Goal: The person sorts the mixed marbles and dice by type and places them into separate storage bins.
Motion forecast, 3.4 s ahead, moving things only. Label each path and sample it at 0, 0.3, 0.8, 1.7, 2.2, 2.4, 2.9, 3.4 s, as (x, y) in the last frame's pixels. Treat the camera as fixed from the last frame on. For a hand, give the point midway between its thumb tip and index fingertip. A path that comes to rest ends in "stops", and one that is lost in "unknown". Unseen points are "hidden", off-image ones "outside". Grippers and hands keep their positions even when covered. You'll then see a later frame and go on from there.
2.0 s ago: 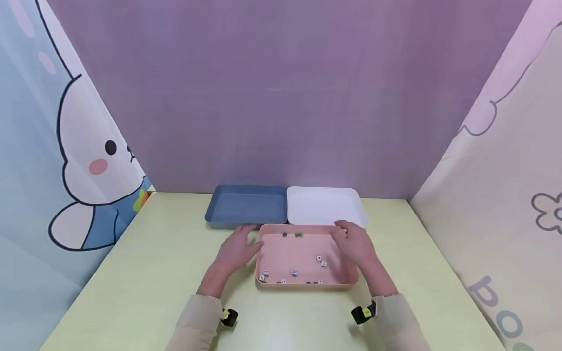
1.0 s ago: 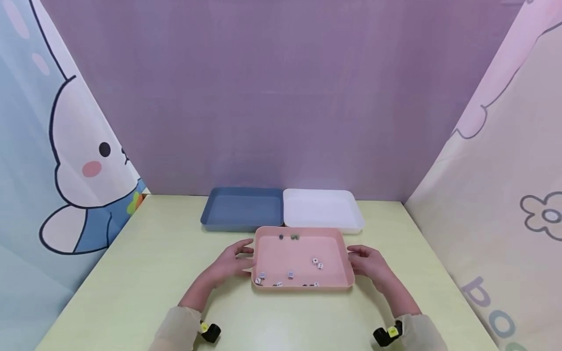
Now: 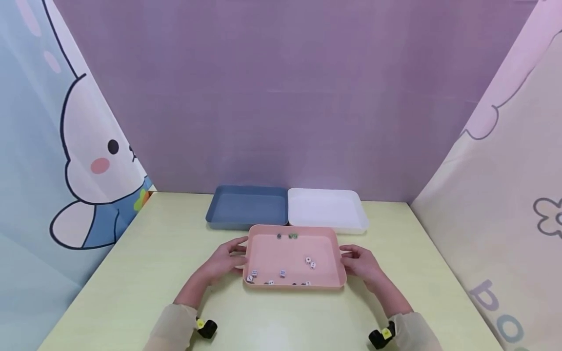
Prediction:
white die: (283, 273) (283, 273) (283, 273) (283, 273) (279, 246) (278, 248) (278, 242) (282, 212)
right hand: (338, 255) (334, 255) (333, 254) (283, 266) (273, 273) (271, 275) (269, 272) (277, 241)

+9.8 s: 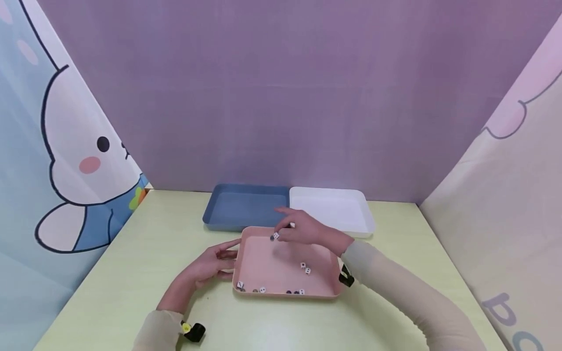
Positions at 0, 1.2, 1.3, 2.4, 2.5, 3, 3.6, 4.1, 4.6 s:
white die: (276, 236) (311, 200) (312, 200) (310, 205) stops
right hand: (274, 237) (308, 200) (310, 201) (312, 199) (309, 199) (279, 219) (245, 279) (241, 289) (246, 284)

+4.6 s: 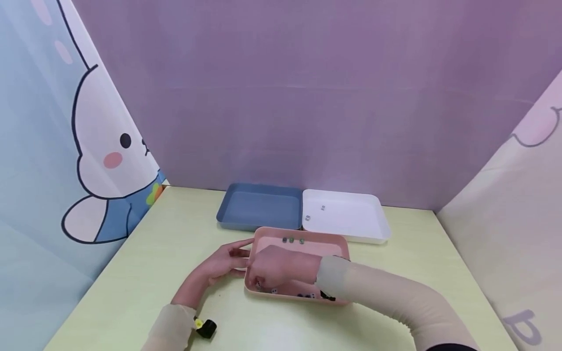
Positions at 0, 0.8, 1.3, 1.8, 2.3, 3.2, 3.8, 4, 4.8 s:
white die: (257, 283) (289, 244) (316, 212) (335, 200) (342, 199) (329, 211) stops
right hand: (258, 284) (285, 245) (313, 214) (332, 201) (339, 200) (340, 196) (292, 230) (279, 263) (273, 295)

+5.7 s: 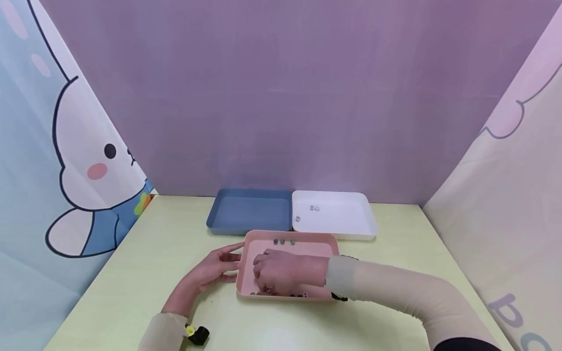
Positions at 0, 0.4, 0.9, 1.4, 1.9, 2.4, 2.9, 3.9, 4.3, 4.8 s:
white die: hidden (269, 286) (278, 263) (303, 232) (326, 211) (335, 197) (337, 195) (328, 213) stops
right hand: (265, 293) (265, 290) (275, 267) (300, 234) (324, 213) (333, 200) (335, 197) (336, 195) (322, 200) (302, 230)

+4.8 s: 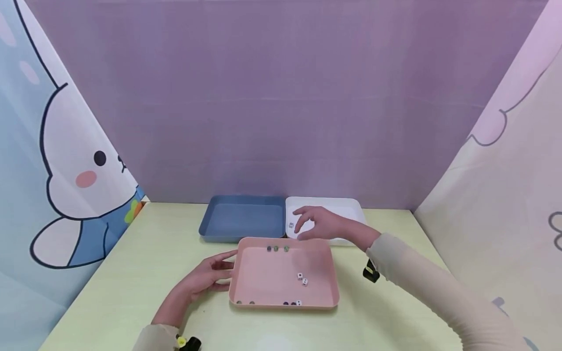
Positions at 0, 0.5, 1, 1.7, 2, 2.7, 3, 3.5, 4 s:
white die: (299, 303) (299, 303) (299, 303) (299, 302) (299, 302) (299, 299) (297, 294) (296, 278) (299, 257)
right hand: (295, 237) (293, 278) (297, 291) (291, 295) (291, 302) (291, 300) (297, 295) (295, 279) (299, 260)

